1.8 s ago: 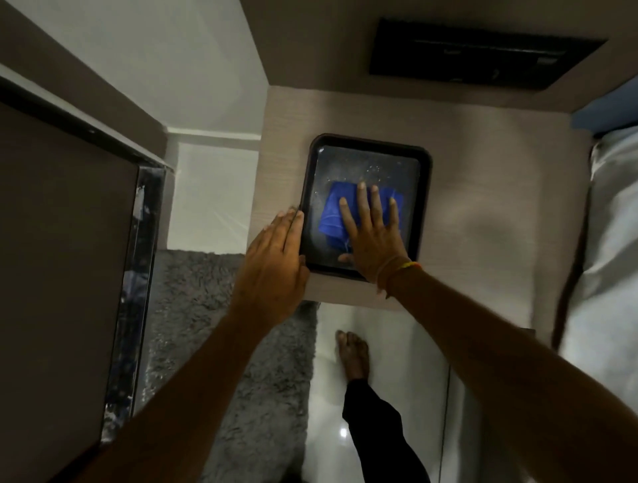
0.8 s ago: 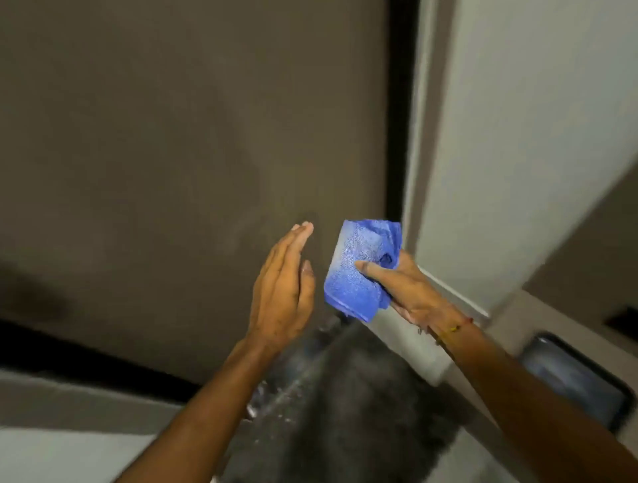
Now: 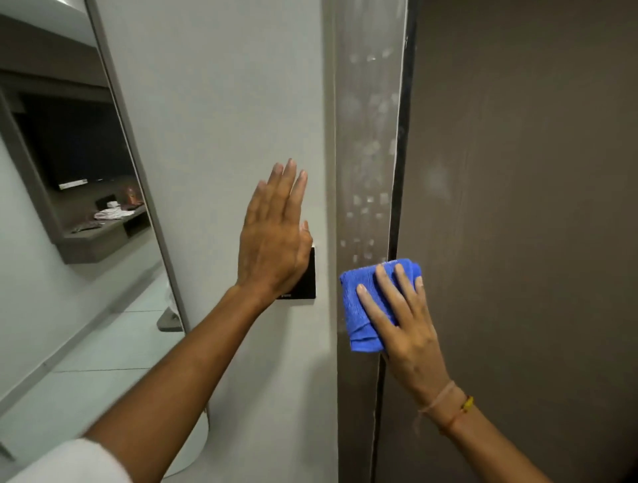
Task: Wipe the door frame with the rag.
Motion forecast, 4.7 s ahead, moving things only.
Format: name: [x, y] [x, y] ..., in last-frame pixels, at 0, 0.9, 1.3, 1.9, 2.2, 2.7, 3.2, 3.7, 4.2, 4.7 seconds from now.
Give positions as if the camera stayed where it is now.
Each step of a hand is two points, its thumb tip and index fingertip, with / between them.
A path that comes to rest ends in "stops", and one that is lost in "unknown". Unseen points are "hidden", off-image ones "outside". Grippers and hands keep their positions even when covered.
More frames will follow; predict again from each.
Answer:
blue folded rag: [379, 303] [366, 307] [369, 232] [386, 118] [376, 298] [372, 238] [369, 172] [374, 104] [378, 80] outside
left hand: [297, 222]/[297, 171] [324, 252]/[315, 218] [324, 224]/[308, 184] [318, 175]/[306, 128] [315, 177]/[303, 128] [314, 177]/[302, 129] [320, 171]/[303, 128] [313, 173]/[297, 128] [303, 78]/[281, 18] [304, 44]/outside
right hand: [377, 305]/[366, 279] [334, 322]/[340, 296] [334, 248]/[340, 213] [347, 142]/[360, 93] [341, 317]/[356, 278] [333, 257]/[344, 222] [321, 194]/[330, 147] [326, 127]/[332, 68] [325, 108]/[338, 43] [327, 16]/outside

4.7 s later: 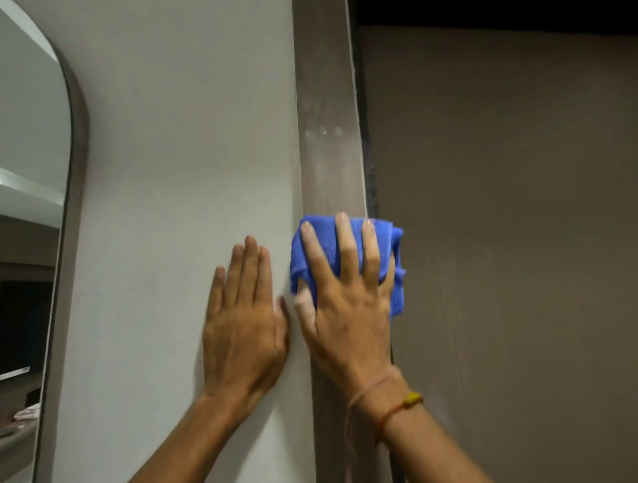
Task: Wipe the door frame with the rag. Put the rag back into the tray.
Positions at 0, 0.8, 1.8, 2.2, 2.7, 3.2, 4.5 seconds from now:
blue folded rag: [347, 263] [348, 230] [342, 187] [341, 211] [360, 438] [338, 203] hidden
left hand: [278, 296]/[258, 247] [279, 252]/[259, 202] stops
right hand: [299, 276]/[311, 224] [301, 241]/[313, 191] [296, 201]/[308, 149] [297, 229]/[301, 175] outside/[303, 403] [288, 225]/[301, 169] unknown

